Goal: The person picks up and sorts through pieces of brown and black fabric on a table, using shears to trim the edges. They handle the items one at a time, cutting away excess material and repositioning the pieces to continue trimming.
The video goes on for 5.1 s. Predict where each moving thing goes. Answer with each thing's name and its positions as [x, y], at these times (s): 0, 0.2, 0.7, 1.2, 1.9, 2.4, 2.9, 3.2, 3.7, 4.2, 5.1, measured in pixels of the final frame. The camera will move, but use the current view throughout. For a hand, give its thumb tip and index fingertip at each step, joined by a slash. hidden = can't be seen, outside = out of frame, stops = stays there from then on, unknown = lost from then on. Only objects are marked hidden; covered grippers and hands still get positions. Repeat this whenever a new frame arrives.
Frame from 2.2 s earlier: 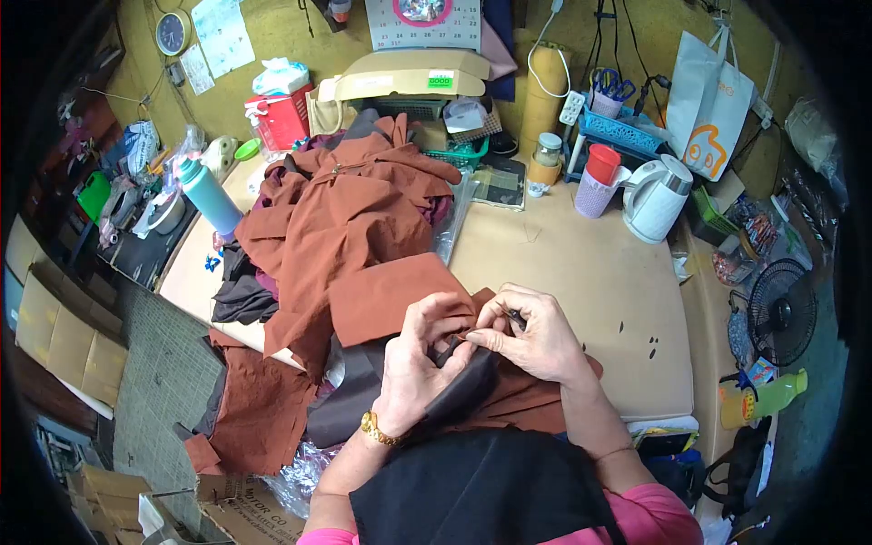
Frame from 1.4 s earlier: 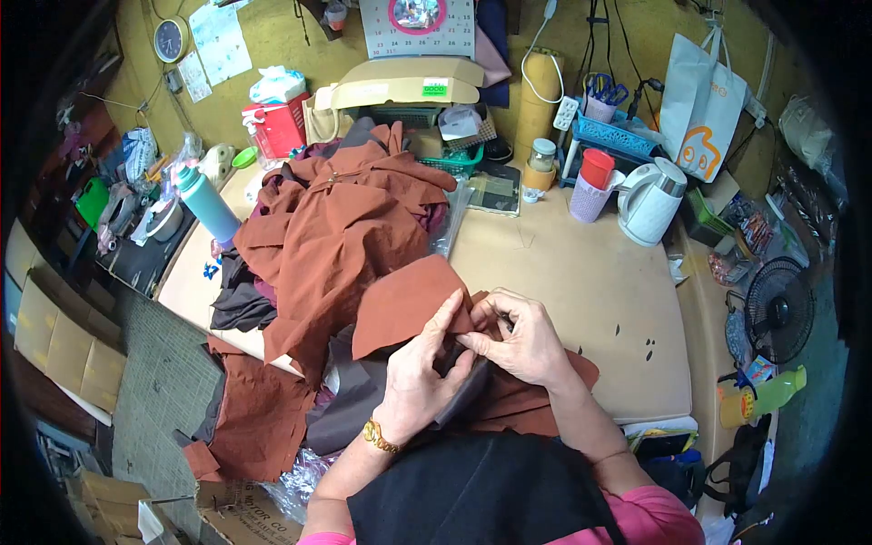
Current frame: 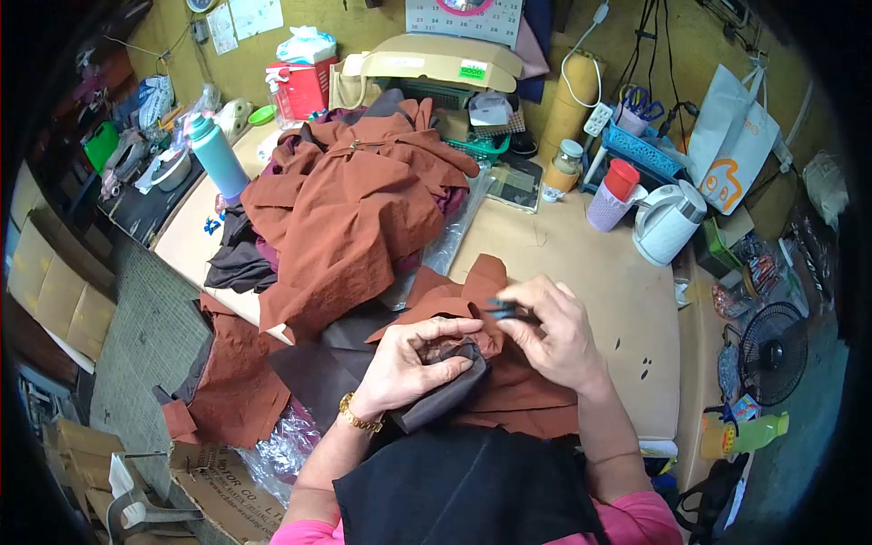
rust-brown garment piece with dark lining: [456, 365] [456, 363] [458, 365] [458, 368] [461, 368] [462, 368] [480, 354] [484, 293] [463, 283] [468, 296] [483, 293]
small black thread snips: [512, 312] [499, 326] [491, 331] [491, 337] [493, 339] [493, 339] [563, 275] [587, 297] [600, 292] [578, 266] [598, 225]
left hand: [471, 362]/[479, 321] [472, 361]/[478, 316] [471, 369]/[479, 319] [472, 371]/[482, 316] [473, 374]/[482, 319] [475, 374]/[482, 316] [489, 305]/[515, 253] [483, 167]/[490, 147] [522, 261]/[534, 253] [345, 342]/[347, 326] [482, 368]/[471, 359]
right hand: [503, 321]/[508, 295] [505, 333]/[499, 309] [509, 334]/[496, 322] [513, 339]/[499, 323] [520, 341]/[503, 326] [517, 342]/[504, 326] [558, 279]/[564, 261] [586, 299]/[595, 287] [593, 278]/[574, 271] [567, 252]/[566, 249] [588, 224]/[596, 212]

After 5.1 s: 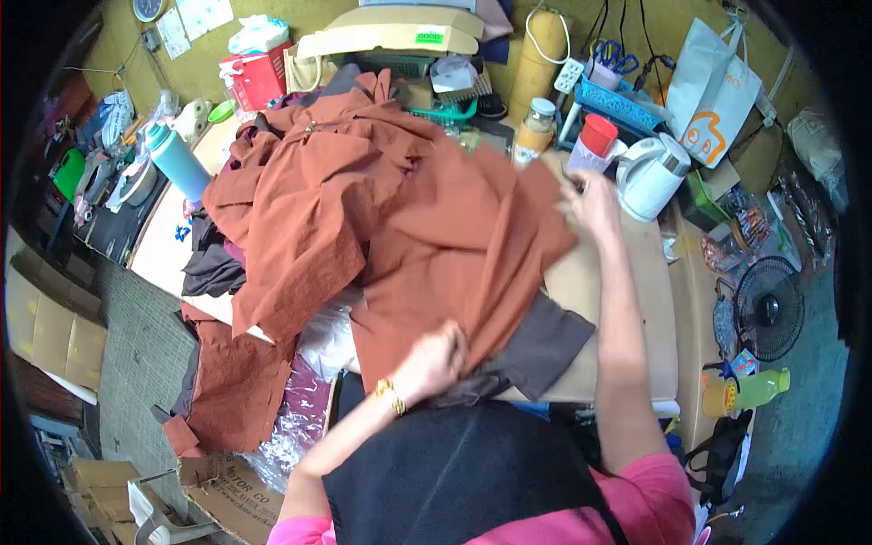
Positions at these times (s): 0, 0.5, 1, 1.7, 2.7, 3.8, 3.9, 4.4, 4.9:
rust-brown garment piece with dark lining: [461, 266] [464, 272] [469, 281] [450, 282] [470, 316] [470, 326] [480, 327] [488, 295] [499, 288]
small black thread snips: [578, 184] [537, 205] [503, 168] [463, 190] [522, 212] [504, 252] [537, 238] [668, 181] [680, 194]
left hand: [468, 345]/[456, 337] [494, 295]/[497, 269] [433, 281]/[443, 269] [499, 345]/[499, 330] [471, 272]/[469, 262] [465, 285]/[450, 278] [477, 297]/[455, 278] [413, 381]/[380, 351] [453, 344]/[444, 321]
right hand: [566, 183]/[574, 170] [519, 212]/[524, 214] [488, 176]/[491, 173] [447, 201]/[458, 179] [489, 233]/[492, 229] [488, 296]/[485, 269] [497, 282]/[502, 260] [632, 178]/[635, 165] [655, 187]/[649, 184]

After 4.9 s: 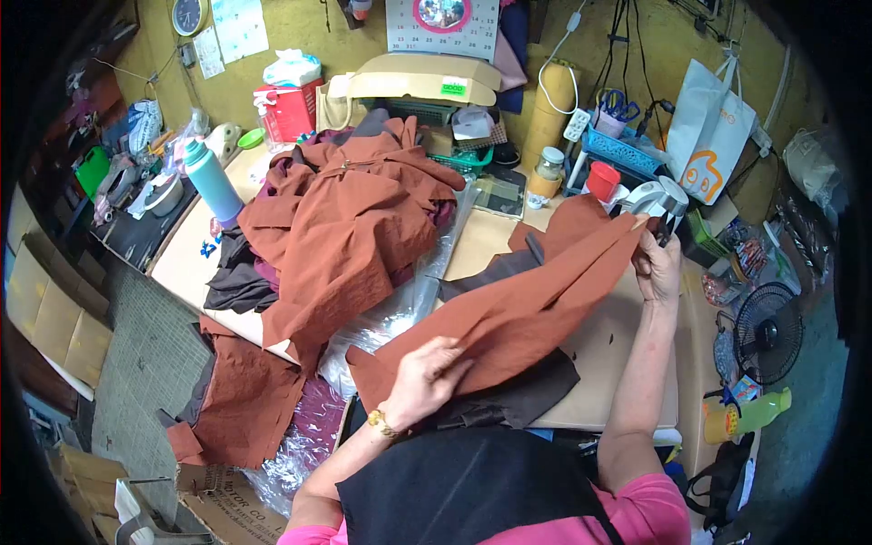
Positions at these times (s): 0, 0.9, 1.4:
rust-brown garment piece with dark lining: [511, 313] [492, 312] [496, 310]
small black thread snips: [666, 229] [663, 241] [657, 244]
left hand: [469, 362]/[462, 342] [422, 315]/[424, 297] [401, 297]/[403, 287]
right hand: [644, 224]/[639, 222] [637, 238]/[639, 229] [628, 241]/[635, 231]

